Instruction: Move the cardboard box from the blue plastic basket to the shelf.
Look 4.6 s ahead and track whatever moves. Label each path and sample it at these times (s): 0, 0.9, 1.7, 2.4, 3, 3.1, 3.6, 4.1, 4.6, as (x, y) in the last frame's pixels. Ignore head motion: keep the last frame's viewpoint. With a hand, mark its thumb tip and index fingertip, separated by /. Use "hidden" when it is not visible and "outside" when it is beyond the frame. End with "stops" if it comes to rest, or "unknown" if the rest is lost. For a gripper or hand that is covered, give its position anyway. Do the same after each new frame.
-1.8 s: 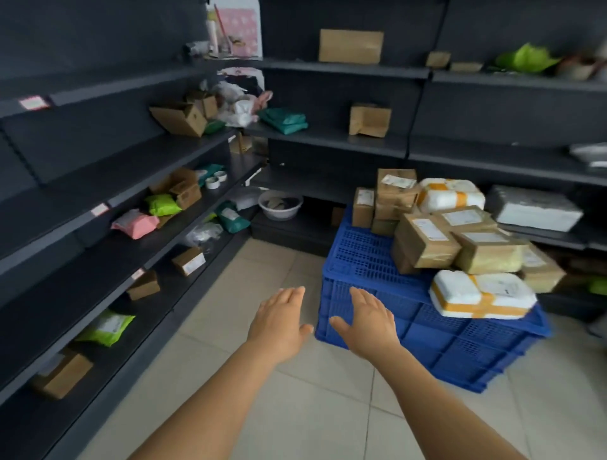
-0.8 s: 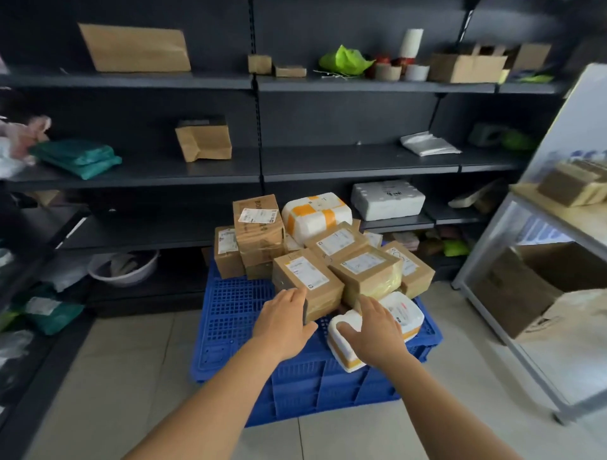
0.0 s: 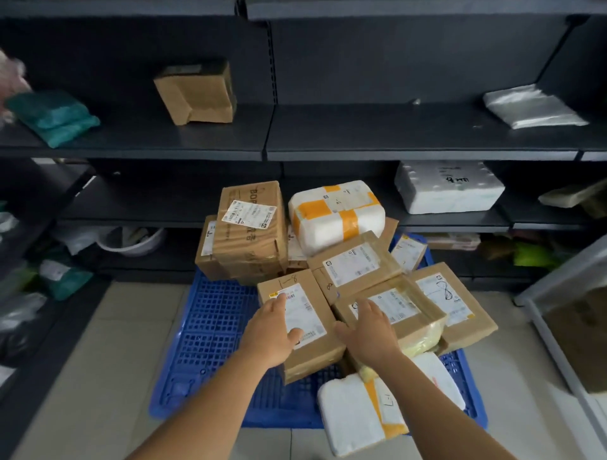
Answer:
flat cardboard box marked 1-8: (302, 322) (286, 325) (222, 344) (238, 343) (208, 328) (205, 327) (81, 336) outside hidden
small cardboard box marked 1-7: (288, 330) (288, 330) (288, 330) (294, 324) (264, 309) (261, 308) (169, 292) outside hidden
left hand: (302, 326)/(282, 288) (276, 340)/(254, 303) (211, 368)/(198, 332) (221, 365)/(213, 349) (196, 359)/(176, 342) (193, 360)/(170, 344) (63, 387)/(7, 370) outside unknown
right hand: (336, 319)/(357, 295) (288, 329)/(313, 295) (224, 364)/(243, 334) (275, 343)/(304, 318) (262, 334)/(269, 308) (259, 332)/(265, 306) (168, 318)/(173, 282) outside unknown

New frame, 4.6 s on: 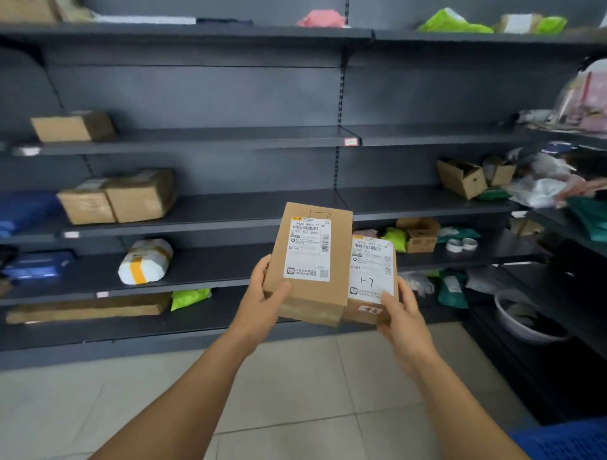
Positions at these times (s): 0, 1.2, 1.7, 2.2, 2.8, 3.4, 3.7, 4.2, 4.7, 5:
flat cardboard box marked 1-8: (309, 261) (179, 228) (155, 225) (153, 235) (163, 236) (168, 243) (170, 258) (185, 264) (193, 258) (190, 257)
small cardboard box marked 1-7: (371, 278) (223, 221) (195, 214) (196, 205) (201, 203) stops
left hand: (287, 281)/(278, 254) (164, 230)/(154, 224) (138, 224)/(129, 220) (137, 234)/(132, 228) (150, 235)/(145, 232) (153, 242)/(146, 242) (151, 252)/(148, 255) (172, 266)/(171, 264) (179, 260)/(172, 258) (180, 263)/(171, 256)
right hand: (379, 295)/(384, 272) (228, 222)/(231, 218) (198, 212)/(203, 209) (195, 198)/(203, 201) (203, 196)/(215, 204) (168, 241)/(177, 236) (172, 262)/(178, 254) (191, 271)/(192, 264) (195, 266)/(206, 256) (192, 270)/(204, 257)

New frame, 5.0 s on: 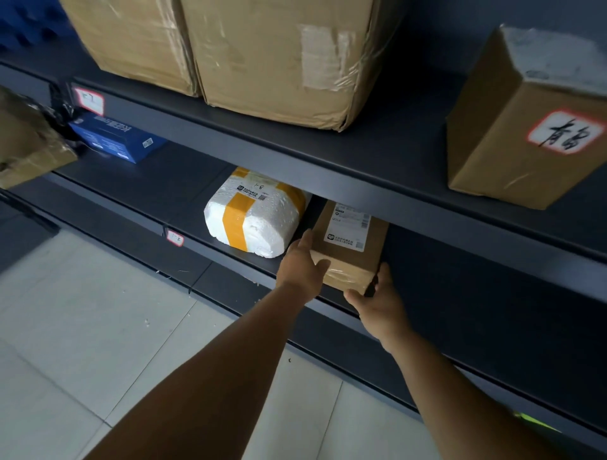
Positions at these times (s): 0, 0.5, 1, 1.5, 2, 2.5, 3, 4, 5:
flat cardboard box marked 1-8: (347, 242) (352, 254) stops
left hand: (324, 259)/(308, 226) (358, 457)/(346, 345) unknown
right hand: (345, 293)/(380, 261) outside/(440, 388) unknown

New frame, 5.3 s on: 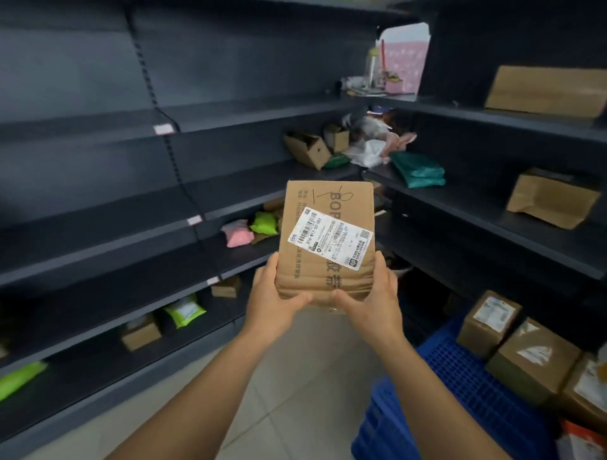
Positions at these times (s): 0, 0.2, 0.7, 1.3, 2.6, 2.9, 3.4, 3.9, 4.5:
large printed cardboard box with slanted label: (327, 242) (245, 243) (62, 237) outside outside outside outside outside hidden
left hand: (311, 293)/(286, 250) (225, 298)/(198, 257) (27, 304)/outside outside outside outside outside outside (3, 337)/(28, 279)
right hand: (332, 291)/(378, 248) (248, 294)/(294, 239) (60, 292)/(103, 221) outside outside outside outside outside (18, 354)/(67, 294)

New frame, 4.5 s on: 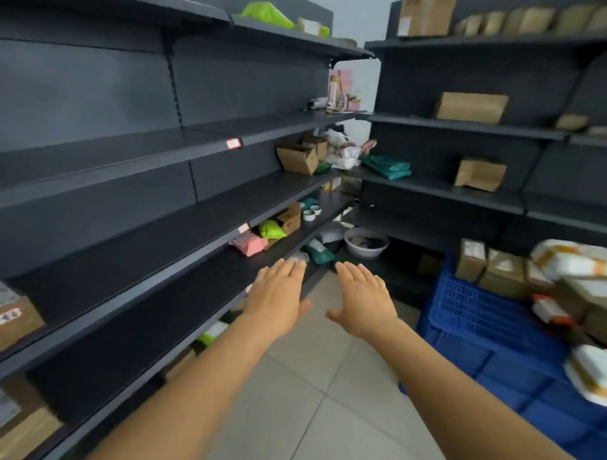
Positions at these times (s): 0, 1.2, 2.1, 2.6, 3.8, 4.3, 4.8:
cardboard box marked 1-8 below its label: (580, 296) (580, 296) (580, 296) (580, 296) (595, 279) (575, 246) (485, 214)
cardboard box with yellowish tape marked 1-8: (598, 324) (598, 324) (598, 324) (598, 324) outside outside (528, 237)
left hand: (314, 293)/(304, 251) (564, 300)/(563, 272) (601, 286)/(594, 268) (581, 285)/(572, 269) (583, 273)/(571, 262) (577, 256)/(553, 237) (492, 233)/(478, 216)
right hand: (323, 305)/(339, 254) (574, 315)/outside outside outside outside outside (561, 235)/(569, 230)

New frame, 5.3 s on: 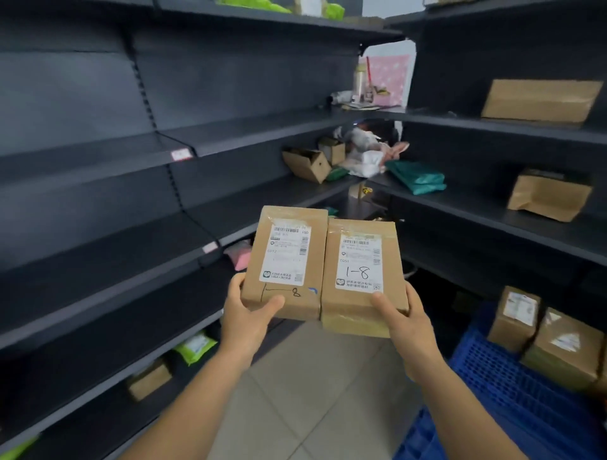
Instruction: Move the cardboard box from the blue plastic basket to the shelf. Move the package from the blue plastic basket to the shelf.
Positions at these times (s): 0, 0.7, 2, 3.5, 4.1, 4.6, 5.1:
cardboard box marked 1-8 below its label: (286, 261) (5, 397) (26, 374) outside hidden hidden hidden
cardboard box with yellowish tape marked 1-8: (363, 276) (155, 356) (102, 350) (98, 343) (98, 343) hidden hidden
left hand: (281, 300)/(259, 277) (33, 416)/outside (31, 381)/(3, 384) (187, 390)/(172, 350) outside/(415, 399) outside outside
right hand: (374, 292)/(390, 275) (142, 354)/(167, 338) (93, 347)/(106, 329) (199, 387)/(222, 337) outside/(484, 412) outside outside

